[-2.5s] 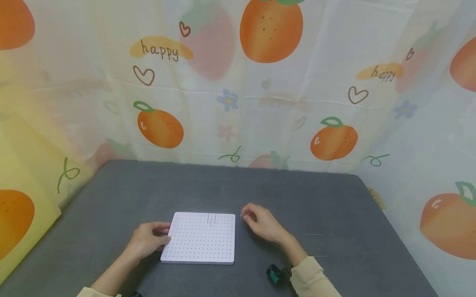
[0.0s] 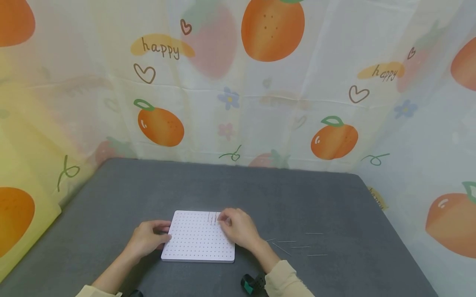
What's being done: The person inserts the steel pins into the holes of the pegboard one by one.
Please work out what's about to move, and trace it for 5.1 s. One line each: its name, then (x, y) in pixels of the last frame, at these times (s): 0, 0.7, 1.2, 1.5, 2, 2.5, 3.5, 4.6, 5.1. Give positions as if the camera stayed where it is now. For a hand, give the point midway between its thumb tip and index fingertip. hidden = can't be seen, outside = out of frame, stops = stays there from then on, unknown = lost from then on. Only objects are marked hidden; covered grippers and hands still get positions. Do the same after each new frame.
thin steel pin: (269, 241) (269, 241) (269, 241) (269, 241) (269, 241) (265, 241) (264, 242) (264, 240) (261, 234)
right hand: (216, 220) (232, 222) (247, 221) (253, 224) (259, 233) (261, 238) (261, 239) (260, 239) (258, 232)

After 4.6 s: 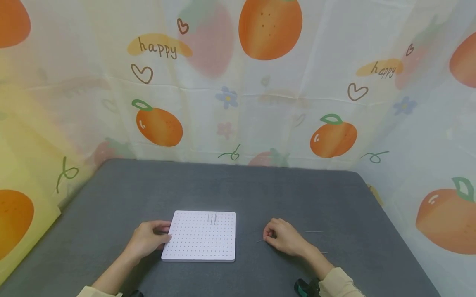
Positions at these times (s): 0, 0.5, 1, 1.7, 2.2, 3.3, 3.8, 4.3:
thin steel pin: (264, 239) (261, 233) (251, 223) (242, 216) (233, 218) (214, 224) (211, 226) (211, 227)
right hand: (260, 238) (258, 231) (249, 222) (239, 215) (229, 215) (212, 222) (209, 222) (208, 224)

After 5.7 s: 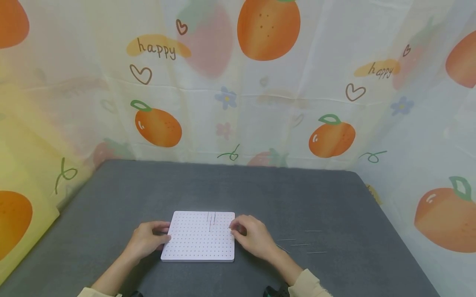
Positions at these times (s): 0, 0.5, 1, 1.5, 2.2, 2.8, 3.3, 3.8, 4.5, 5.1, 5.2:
thin steel pin: (312, 230) (312, 230) (312, 230) (312, 230) (312, 230) (311, 231) (311, 230) (310, 229) (307, 223) (288, 217) (286, 216)
right hand: (228, 230) (247, 231) (275, 227) (300, 223) (306, 227) (307, 230) (308, 230) (308, 228) (303, 222) (286, 216) (282, 215)

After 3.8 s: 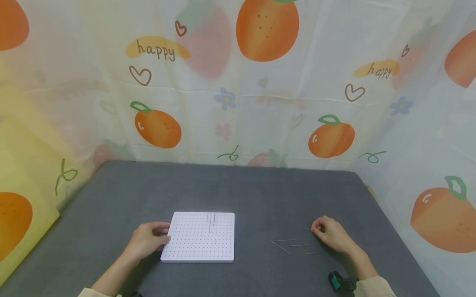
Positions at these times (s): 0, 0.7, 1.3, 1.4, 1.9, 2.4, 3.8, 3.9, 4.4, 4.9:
thin steel pin: (309, 229) (306, 223) (287, 217) (285, 216) (272, 213) (252, 218) (219, 223) stops
right hand: (307, 229) (302, 222) (285, 216) (282, 216) (267, 212) (249, 216) (216, 221) stops

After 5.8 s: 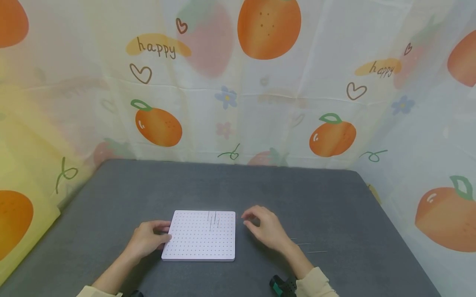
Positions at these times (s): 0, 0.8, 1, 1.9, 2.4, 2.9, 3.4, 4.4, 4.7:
thin steel pin: (285, 239) (285, 239) (285, 239) (285, 239) (285, 239) (285, 239) (284, 240) (272, 225) (263, 222)
right hand: (240, 220) (271, 227) (275, 229) (280, 238) (281, 239) (281, 239) (282, 239) (269, 225) (260, 221)

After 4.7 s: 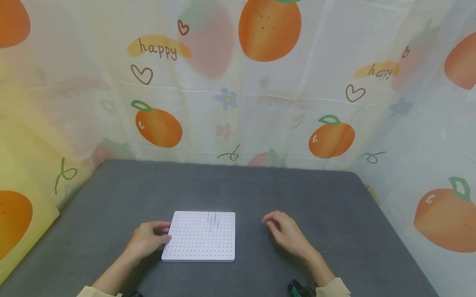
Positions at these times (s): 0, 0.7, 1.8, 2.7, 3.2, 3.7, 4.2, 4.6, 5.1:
thin steel pin: (263, 223) (245, 223) (219, 229) (214, 229) stops
right hand: (260, 222) (242, 221) (217, 227) (212, 228) (212, 230) (218, 230) (235, 229) (251, 229) (275, 231)

